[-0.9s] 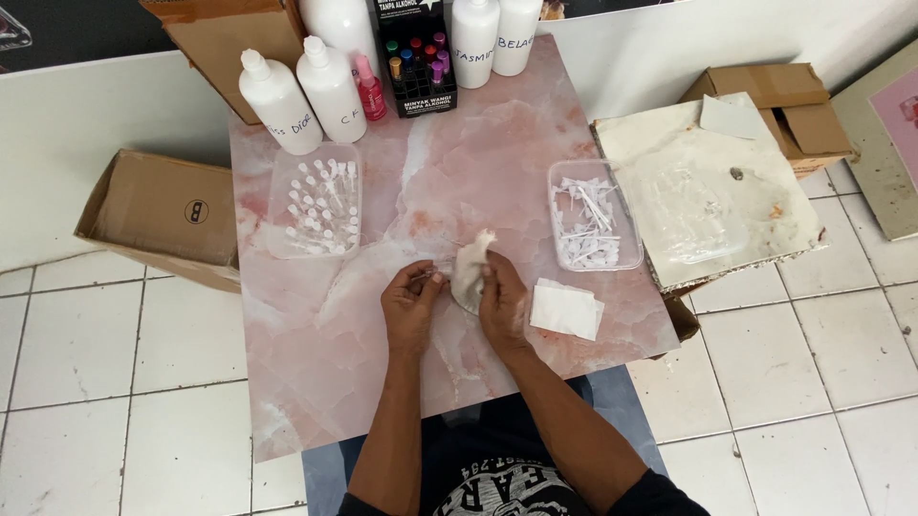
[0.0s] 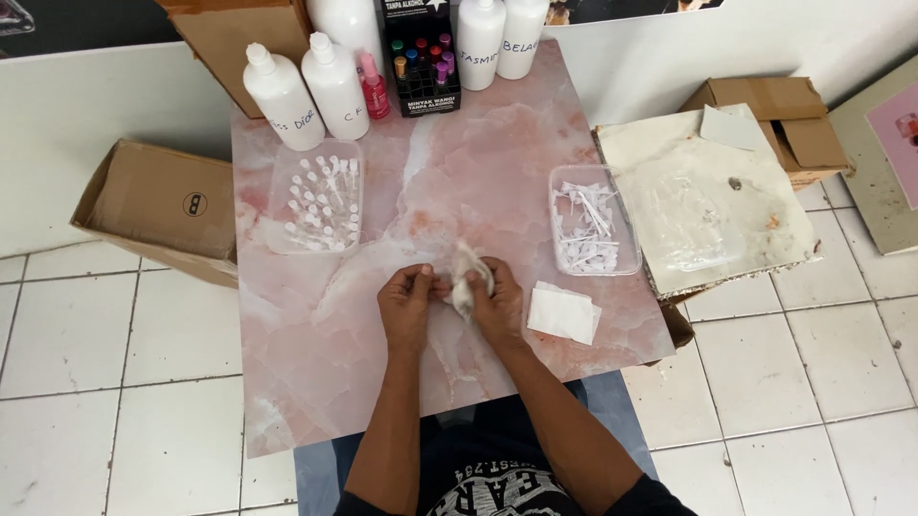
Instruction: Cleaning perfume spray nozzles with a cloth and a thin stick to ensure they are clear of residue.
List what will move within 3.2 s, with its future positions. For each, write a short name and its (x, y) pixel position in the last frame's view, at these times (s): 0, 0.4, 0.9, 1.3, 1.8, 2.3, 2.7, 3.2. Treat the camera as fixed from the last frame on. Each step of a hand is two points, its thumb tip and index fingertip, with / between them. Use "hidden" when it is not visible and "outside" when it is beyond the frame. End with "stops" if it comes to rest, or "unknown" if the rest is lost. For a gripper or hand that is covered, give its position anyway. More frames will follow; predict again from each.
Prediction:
off-white cloth: (466, 280) (468, 279) (455, 278) (448, 299) (459, 301) (450, 294) (458, 282) (493, 272)
left hand: (429, 266)/(435, 269) (429, 268)/(428, 269) (434, 273)/(430, 268) (439, 269)/(442, 276) (447, 282)/(451, 263) (428, 271)/(430, 266) (413, 266)/(421, 266) (414, 269)/(419, 271)
right hand: (470, 272)/(472, 262) (490, 266)/(481, 266) (469, 279)/(459, 258) (446, 290)/(441, 269) (464, 273)/(460, 259) (464, 276)/(463, 256) (466, 278)/(476, 257) (473, 247)/(481, 256)

